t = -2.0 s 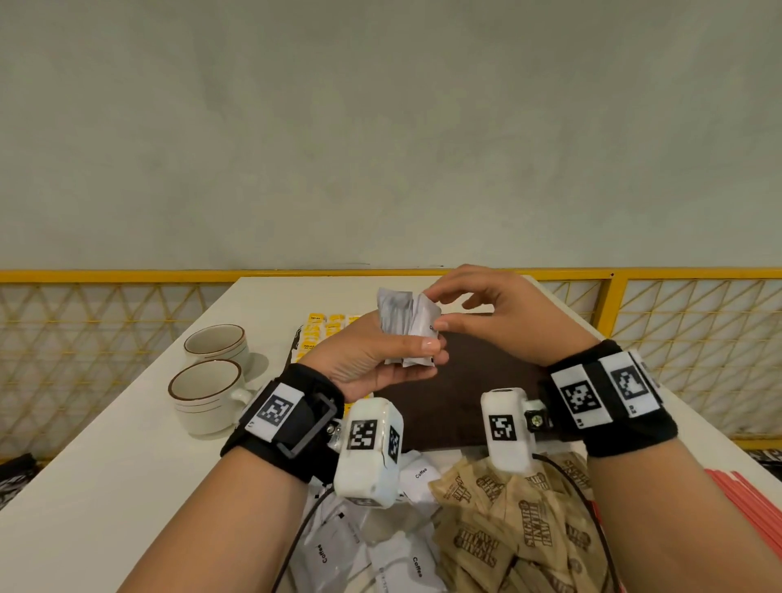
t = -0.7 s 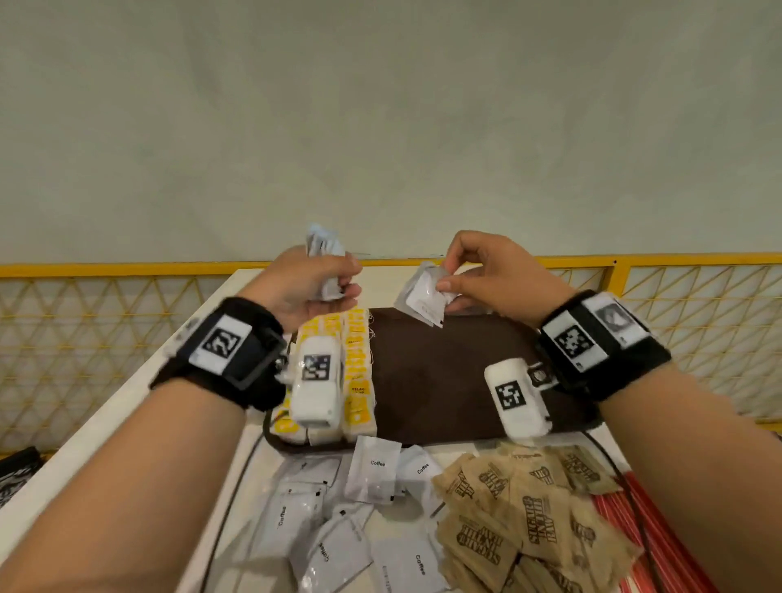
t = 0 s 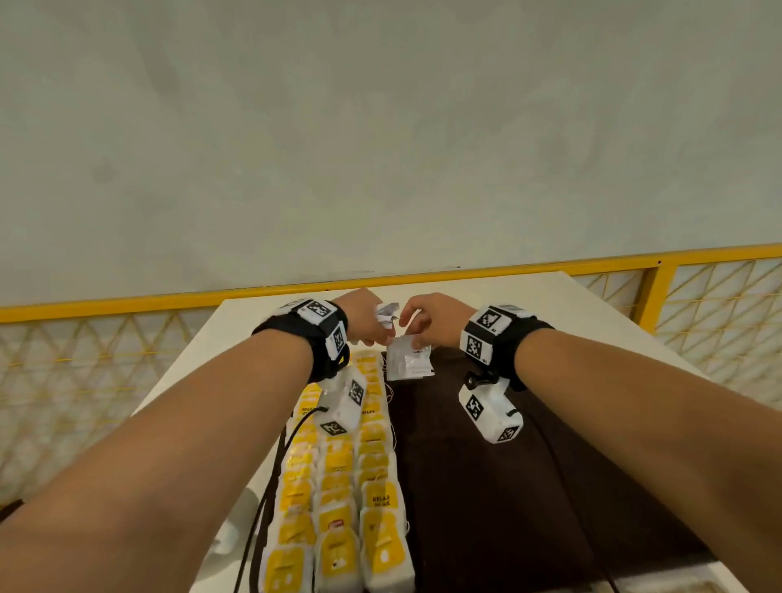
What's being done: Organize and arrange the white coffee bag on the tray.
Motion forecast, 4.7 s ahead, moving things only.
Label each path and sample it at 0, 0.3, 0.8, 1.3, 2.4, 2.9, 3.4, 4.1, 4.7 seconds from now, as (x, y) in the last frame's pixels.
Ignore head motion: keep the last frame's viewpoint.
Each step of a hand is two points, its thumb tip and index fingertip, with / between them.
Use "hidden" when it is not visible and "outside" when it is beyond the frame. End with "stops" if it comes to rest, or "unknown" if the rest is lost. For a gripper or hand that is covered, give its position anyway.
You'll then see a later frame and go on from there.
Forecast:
bunch of white coffee sachets: (386, 314) (386, 314) (385, 314) (390, 317) (399, 323) (399, 318) (398, 318) (394, 316) (380, 283)
white coffee sachet: (409, 359) (410, 369) (427, 395) (431, 394) (404, 385) stops
left hand: (388, 339)/(384, 337) (383, 339)/(381, 335) (385, 338)/(386, 335) (384, 343)/(384, 340) (390, 351)/(388, 344) (389, 347)/(390, 339) (386, 345)/(389, 341) (387, 346)/(387, 339) (405, 306)/(401, 302)
right hand: (415, 348)/(404, 329) (407, 355)/(398, 332) (419, 385)/(422, 353) (432, 398)/(437, 382) (415, 385)/(411, 363) (410, 385)/(410, 362) (411, 399)/(402, 356) (411, 397)/(404, 361) (401, 355)/(405, 332)

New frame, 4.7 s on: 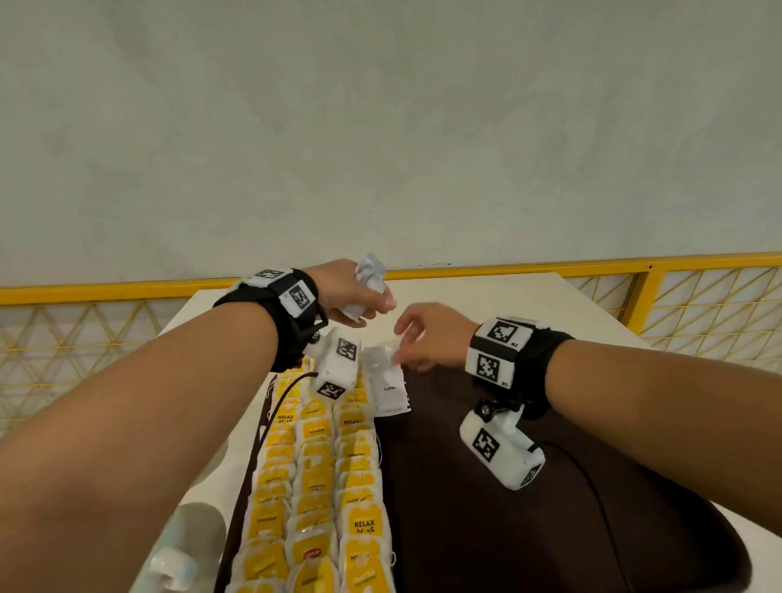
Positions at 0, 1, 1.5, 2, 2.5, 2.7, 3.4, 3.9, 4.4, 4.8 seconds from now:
bunch of white coffee sachets: (368, 280) (352, 276) (385, 338) (388, 339) (388, 329) (394, 340) (393, 344) (388, 342) (391, 345) (393, 348)
small stack of white coffee sachets: hidden (401, 345) (395, 399) (403, 427) (400, 427) (399, 428) (400, 418) (394, 427) (395, 429) (400, 429)
left hand: (395, 306)/(391, 302) (388, 298)/(375, 307) (377, 376)/(368, 366) (379, 374)/(366, 366) (382, 366)/(373, 354) (386, 376)/(377, 364) (385, 383)/(372, 368) stops
right hand: (389, 360)/(394, 334) (407, 338)/(407, 330) (399, 398)/(395, 383) (412, 418)/(408, 382) (405, 406)/(401, 382) (403, 428)/(403, 386) (420, 422)/(414, 391) (405, 421)/(409, 395) (404, 428)/(409, 392) (410, 424)/(411, 392)

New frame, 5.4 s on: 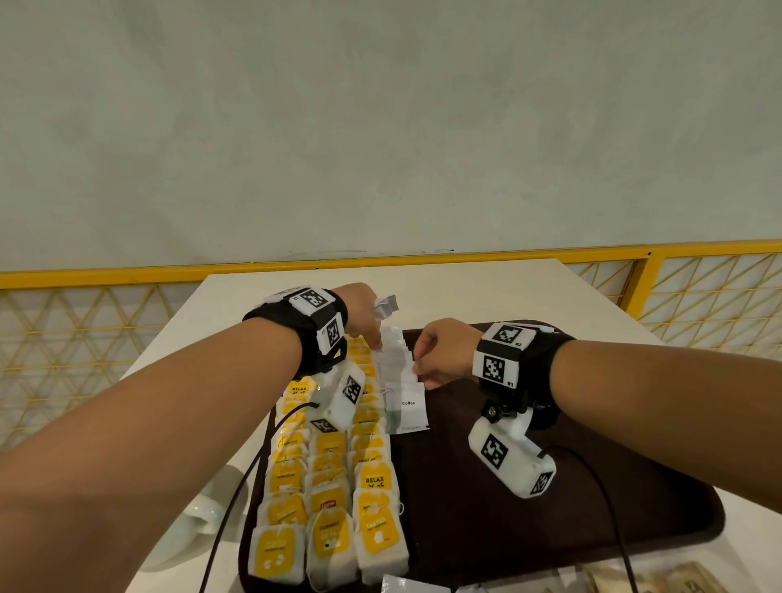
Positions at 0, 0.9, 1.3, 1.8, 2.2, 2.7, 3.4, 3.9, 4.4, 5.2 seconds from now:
bunch of white coffee sachets: (386, 307) (395, 290) (414, 358) (411, 414) (407, 419) stops
left hand: (383, 348)/(366, 334) (410, 271)/(421, 294) (405, 323)/(403, 341) (405, 378)/(398, 377) (406, 368)/(392, 373) (386, 375)/(387, 373) (391, 368)/(381, 356) (391, 371)/(379, 358) (389, 370)/(377, 358) outside
right hand: (415, 371)/(416, 363) (404, 321)/(412, 295) (425, 354)/(424, 338) (429, 420)/(430, 402) (428, 429)/(428, 410) (430, 426)/(429, 399) (423, 403)/(429, 399) (423, 382)/(418, 372) (415, 417)/(418, 382) outside

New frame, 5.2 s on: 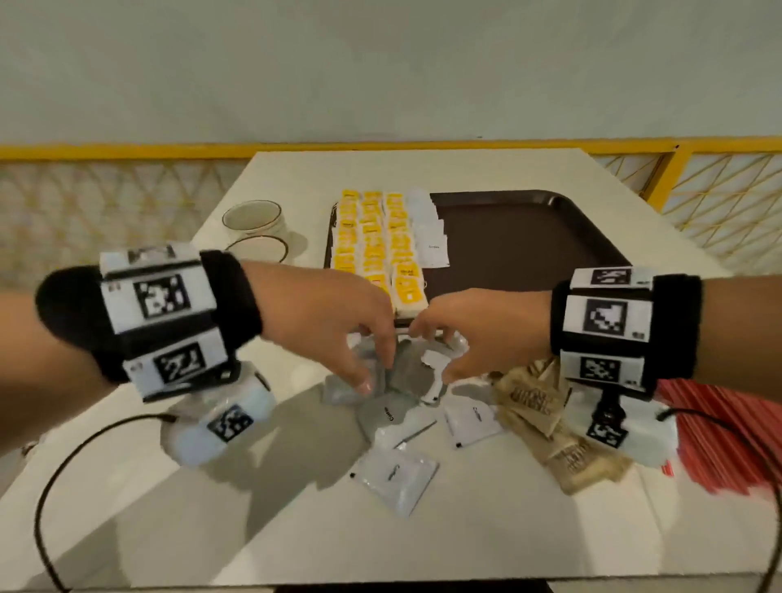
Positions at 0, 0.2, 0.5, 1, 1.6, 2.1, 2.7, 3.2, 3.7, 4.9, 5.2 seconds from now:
handful of white coffee sachets: (367, 373) (402, 416) (407, 393) (378, 394) (373, 378) (363, 347) (426, 161) (458, 120) (399, 114) (429, 168) (440, 183)
few white coffee sachets: (437, 359) (445, 369) (459, 367) (431, 367) (410, 475) (469, 364) (491, 171) (533, 138) (520, 130) (487, 133) (454, 199)
white coffee sachet: (396, 476) (396, 476) (396, 476) (396, 476) (414, 488) (467, 375) hidden hidden hidden hidden hidden
loose pile of white coffee sachets: (397, 403) (417, 416) (414, 407) (368, 415) (347, 419) (452, 374) stops
left hand: (372, 398)/(390, 379) (364, 513)/(426, 473) (380, 480)/(426, 416) (370, 436)/(391, 360) (369, 413)/(367, 368) (365, 373)/(355, 349) (447, 202)/(437, 174) (477, 125)/(476, 121) (422, 134)/(431, 86) (434, 104)/(459, 143) (454, 132)/(474, 158)
right hand: (431, 373)/(402, 327) (437, 395)/(407, 344) (467, 407)/(436, 337) (433, 378)/(400, 348) (426, 469)/(368, 449) (449, 391)/(437, 375) (459, 183)/(454, 165) (503, 144)/(495, 128) (505, 131)/(500, 97) (497, 154)/(501, 148) (450, 213)/(431, 207)

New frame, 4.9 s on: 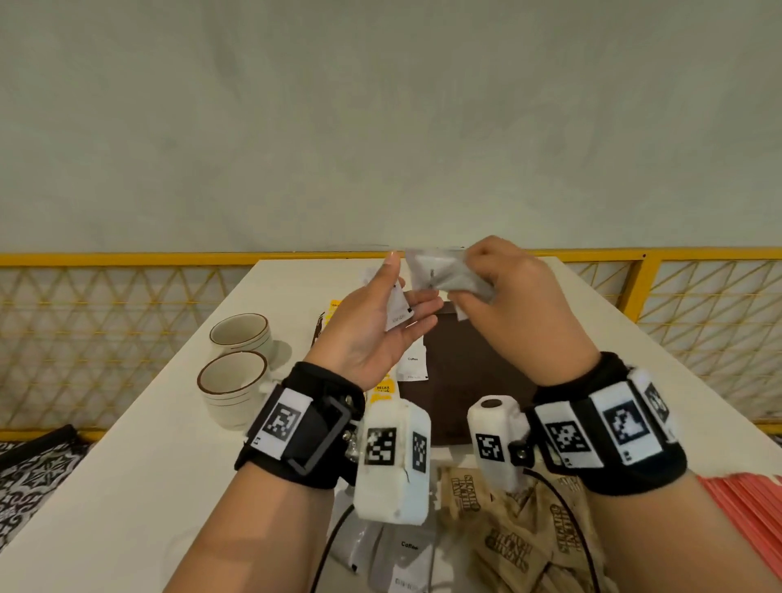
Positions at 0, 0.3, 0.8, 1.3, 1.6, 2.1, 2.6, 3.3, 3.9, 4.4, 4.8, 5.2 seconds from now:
handful of white coffee sachets: (393, 302) (403, 316) (401, 286) (392, 287) (381, 291) (400, 314) (427, 333) (422, 336) (432, 344) (426, 331) (389, 298) (406, 314)
few white coffee sachets: (444, 274) (416, 331) (459, 271) (457, 268) (457, 259) (452, 322) (430, 336) (426, 336) (435, 342) (435, 334) (436, 346) (417, 361)
left hand: (395, 251)/(421, 280) (414, 273)/(434, 294) (430, 279)/(440, 272) (412, 286)/(421, 267) (403, 276)/(409, 271) (419, 271)/(433, 297) (411, 264)/(468, 301) (466, 319)/(455, 334) (473, 340)/(472, 341) (441, 286)/(465, 327) (412, 331)/(402, 324) (408, 340)/(402, 328)
right hand: (453, 291)/(456, 286) (412, 343)/(394, 337) (449, 279)/(436, 261) (461, 272)/(468, 254) (463, 267)/(474, 260) (464, 297)/(444, 307) (408, 382)/(396, 281) (433, 366)/(417, 279) (444, 338)/(436, 318) (435, 344)/(431, 329) (439, 349)/(427, 343) (425, 368)/(413, 346)

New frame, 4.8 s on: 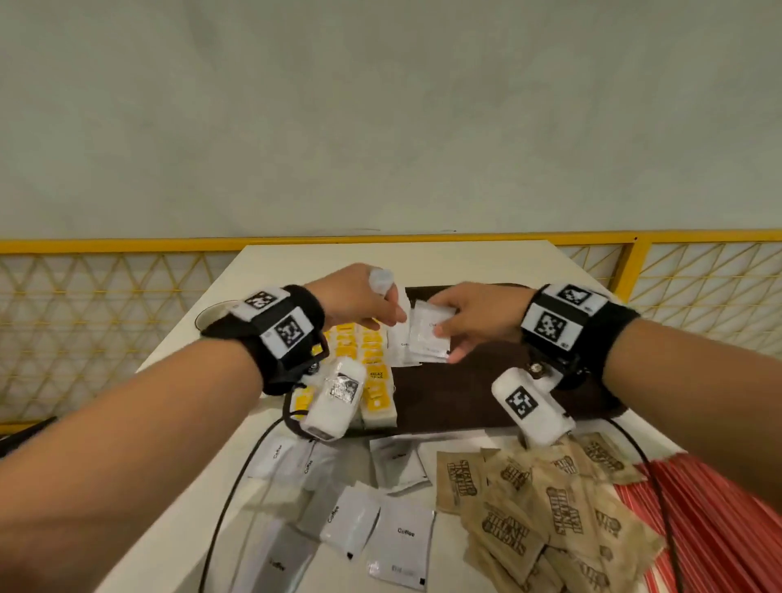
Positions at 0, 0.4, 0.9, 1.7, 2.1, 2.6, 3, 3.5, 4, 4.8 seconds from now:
handful of white coffee sachets: (381, 282) (399, 298) (399, 300) (404, 303) (409, 304) (412, 306) (413, 310) (408, 307) (403, 298) (421, 350)
few white coffee sachets: (430, 331) (411, 346) (410, 359) (408, 361) (406, 361) (408, 360) (411, 357) (406, 360) (406, 360) (401, 369)
left hand: (405, 316)/(395, 309) (401, 325)/(395, 313) (394, 325)/(392, 323) (399, 335)/(397, 321) (401, 333)/(401, 317) (402, 327)/(404, 319) (402, 328)/(404, 321) (398, 332)/(396, 325) (412, 319)/(394, 318) (408, 332)/(410, 329)
right hand: (433, 334)/(420, 328) (418, 353)/(407, 331) (424, 350)/(425, 331) (422, 353)/(426, 336) (423, 353)/(423, 339) (413, 362)/(419, 339) (421, 356)/(418, 338) (415, 360)/(415, 342) (410, 353)/(414, 339) (426, 347)/(424, 342)

